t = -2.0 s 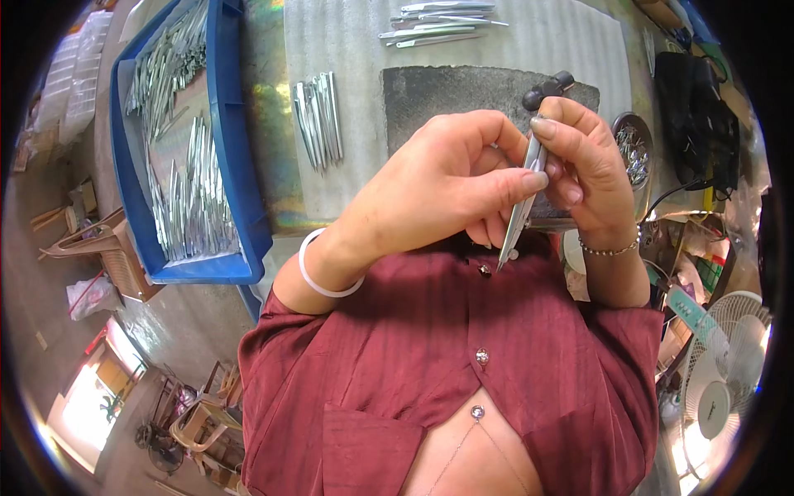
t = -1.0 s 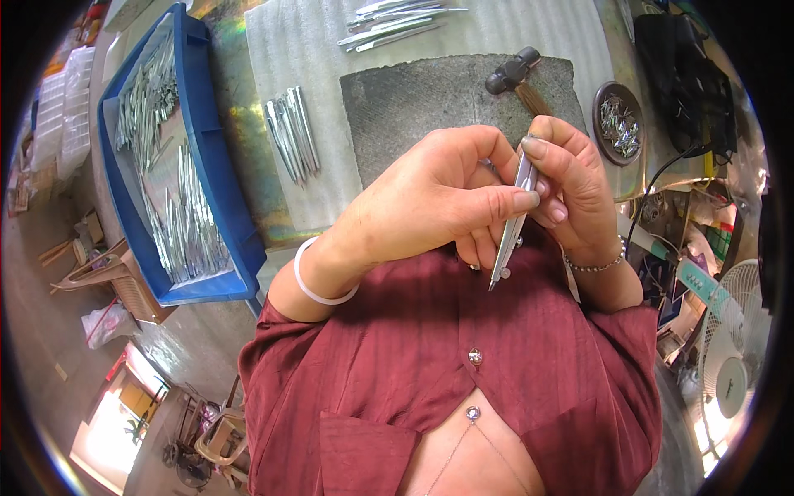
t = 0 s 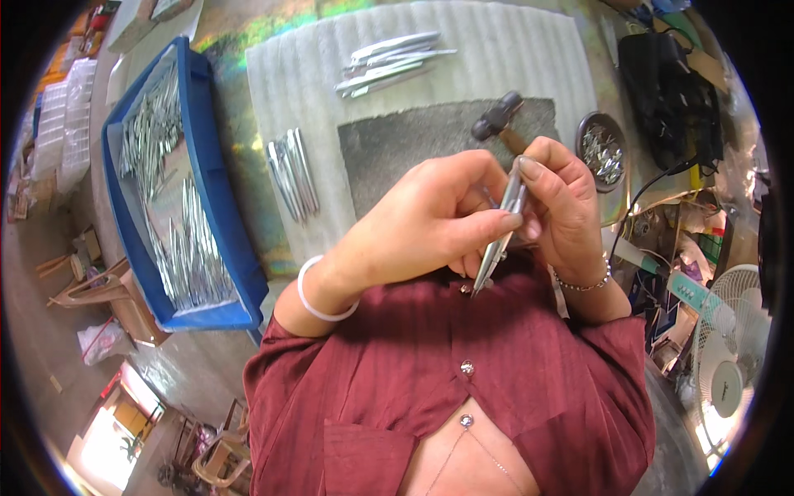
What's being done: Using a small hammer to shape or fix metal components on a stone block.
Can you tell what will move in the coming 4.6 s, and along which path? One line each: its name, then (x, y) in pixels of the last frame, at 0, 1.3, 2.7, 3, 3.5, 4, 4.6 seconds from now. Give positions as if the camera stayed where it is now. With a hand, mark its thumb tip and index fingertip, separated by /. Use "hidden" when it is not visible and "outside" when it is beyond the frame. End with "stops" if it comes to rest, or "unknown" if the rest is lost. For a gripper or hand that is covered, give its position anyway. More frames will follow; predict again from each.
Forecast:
slim silver metal handle: (494, 236) (453, 259) (451, 247) (453, 249) (454, 250) (450, 262) (449, 252)
slim silver metal tool with pointed tip: (510, 219) (551, 57) stops
left hand: (517, 221)/(504, 211) (454, 272)/(445, 263) (453, 250)/(463, 237) (455, 253)/(465, 236) (454, 256)/(470, 229) (467, 268)/(454, 248) (456, 260)/(464, 240)
right hand: (532, 158)/(536, 176) (454, 227)/(455, 225) (444, 212)/(437, 208) (445, 213)/(437, 212) (444, 212)/(436, 211) (451, 212)/(431, 217) (444, 213)/(437, 208)

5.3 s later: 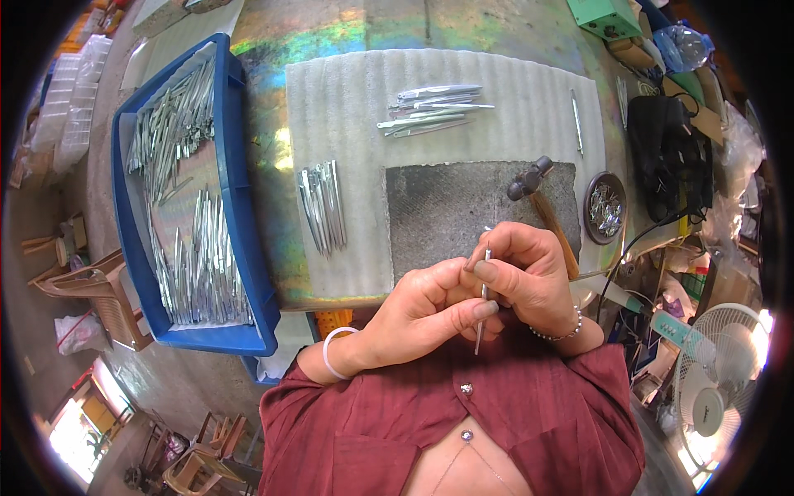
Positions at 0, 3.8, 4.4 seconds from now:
left hand: (484, 306)/(496, 291) (367, 249)/(355, 234) (316, 228)/(286, 201)
right hand: (481, 267)/(476, 263) (462, 307)/(466, 299) (496, 288)/(500, 281)

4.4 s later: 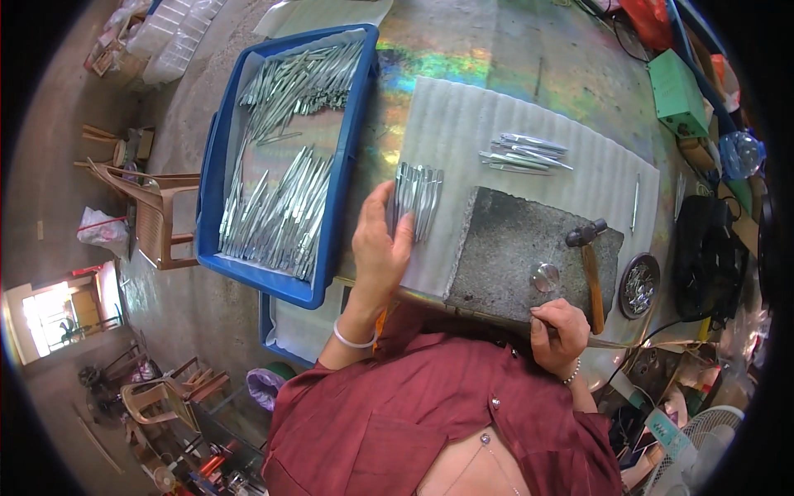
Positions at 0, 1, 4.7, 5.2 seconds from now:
left hand: (402, 216)/(387, 184) outside (475, 266)/(482, 261) (521, 148)/(523, 141)
right hand: (533, 318)/(539, 310) (529, 346)/(535, 336) unknown

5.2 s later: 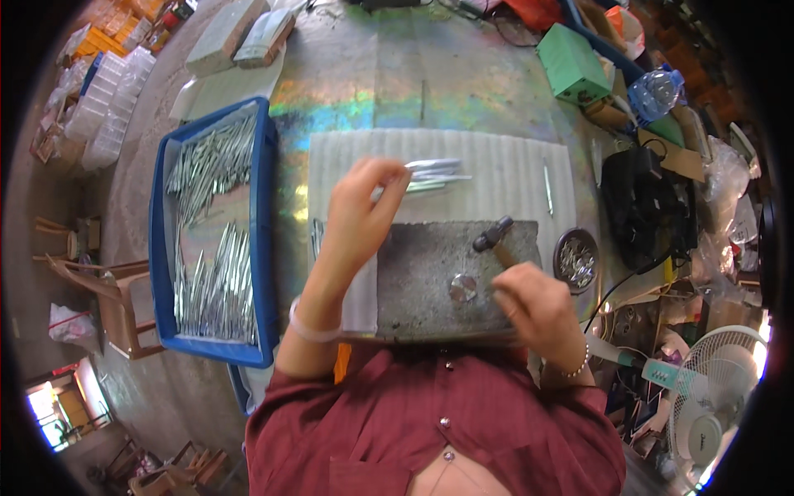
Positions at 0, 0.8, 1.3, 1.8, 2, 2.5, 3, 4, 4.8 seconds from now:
small wooden-handled ball-peen hammer: (504, 253) (576, 251) (586, 248) (586, 244) (594, 245) (588, 258) (501, 278) (491, 295) (467, 282)
slim silver metal handle: hidden (407, 141) (376, 290) (385, 300) (379, 305) (374, 282) (424, 282) (428, 284) (397, 277)
tiny metal insert: hidden hidden hidden hidden hidden (558, 273) (462, 305) (458, 294) hidden
left hand: (403, 180)/(403, 172) (404, 146)/(398, 142) (379, 293)/(378, 284) (400, 295)/(404, 283) (401, 296)/(404, 284) (407, 298)/(407, 285) (429, 291)/(443, 288) (433, 281)/(445, 286) (429, 292)/(430, 285)
right hand: (503, 298)/(504, 282) (560, 271)/(566, 255) (576, 262)/(585, 253) (581, 260)/(584, 261) (583, 259)/(585, 260) (567, 268)/(566, 261) (468, 304)/(472, 300) (455, 309)/(475, 284) (465, 298)/(466, 266)

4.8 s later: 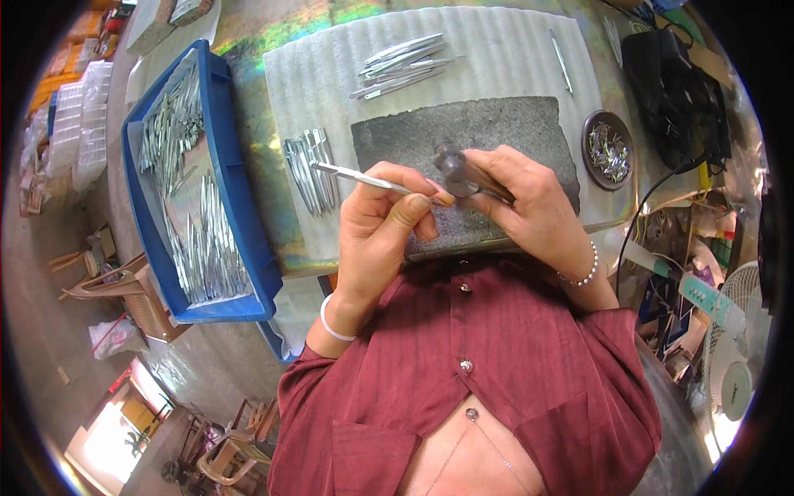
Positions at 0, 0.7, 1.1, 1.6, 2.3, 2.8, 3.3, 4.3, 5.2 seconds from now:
small wooden-handled ball-peen hammer: (473, 177) (519, 160) (509, 168) (515, 164) (488, 257) (572, 226) (538, 246) (605, 212) (522, 149)
slim silver metal handle: (378, 184) (403, 176) (408, 181) (457, 213) (483, 203) (483, 204) (473, 203) (389, 174) (391, 176)
left hand: (423, 196)/(424, 186) (444, 186)/(446, 184) (445, 187)/(450, 184) (449, 196)/(463, 188) (476, 211)/(472, 198) (463, 203)/(467, 196) (465, 200)/(465, 194) (450, 194)/(456, 192) (420, 194)/(421, 154)
right hand: (475, 199)/(470, 158) (520, 196)/(515, 167) (515, 199)/(508, 165) (517, 198)/(509, 167) (484, 242)/(486, 225) (580, 269)/(578, 216) (568, 284)/(567, 232) (610, 251)/(618, 194) (564, 59)/(564, 41)

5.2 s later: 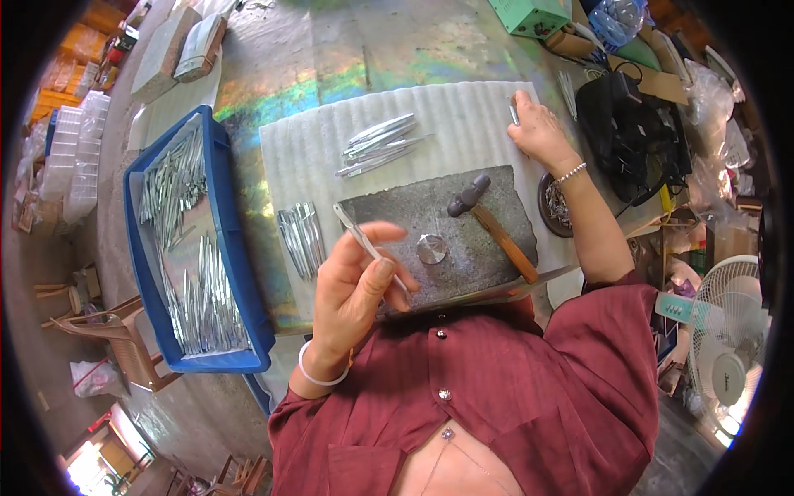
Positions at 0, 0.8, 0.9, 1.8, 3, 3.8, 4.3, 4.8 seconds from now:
slim silver metal tool with pointed tip: (515, 114) (459, 269) (448, 273) (445, 269) (463, 298) (541, 168) (532, 170) (515, 175)
slim silver metal handle: (371, 249) (444, 265) (439, 266) hidden (455, 318) (434, 243) (347, 216) (389, 295)
left hand: (394, 263)/(394, 230) (438, 278)/(441, 259) (433, 280)/(435, 265) (444, 291)/(439, 284) (479, 288)/(454, 303) (439, 232)/(439, 229) (326, 221)/(329, 209) (382, 307)/(380, 299)
right hand: (520, 122)/(520, 104) (465, 264)/(463, 248) (456, 265)/(457, 251) (446, 275)/(453, 271) (474, 244)/(479, 263) (540, 120)/(541, 141) (464, 159)/(451, 123) (378, 262)/(373, 263)

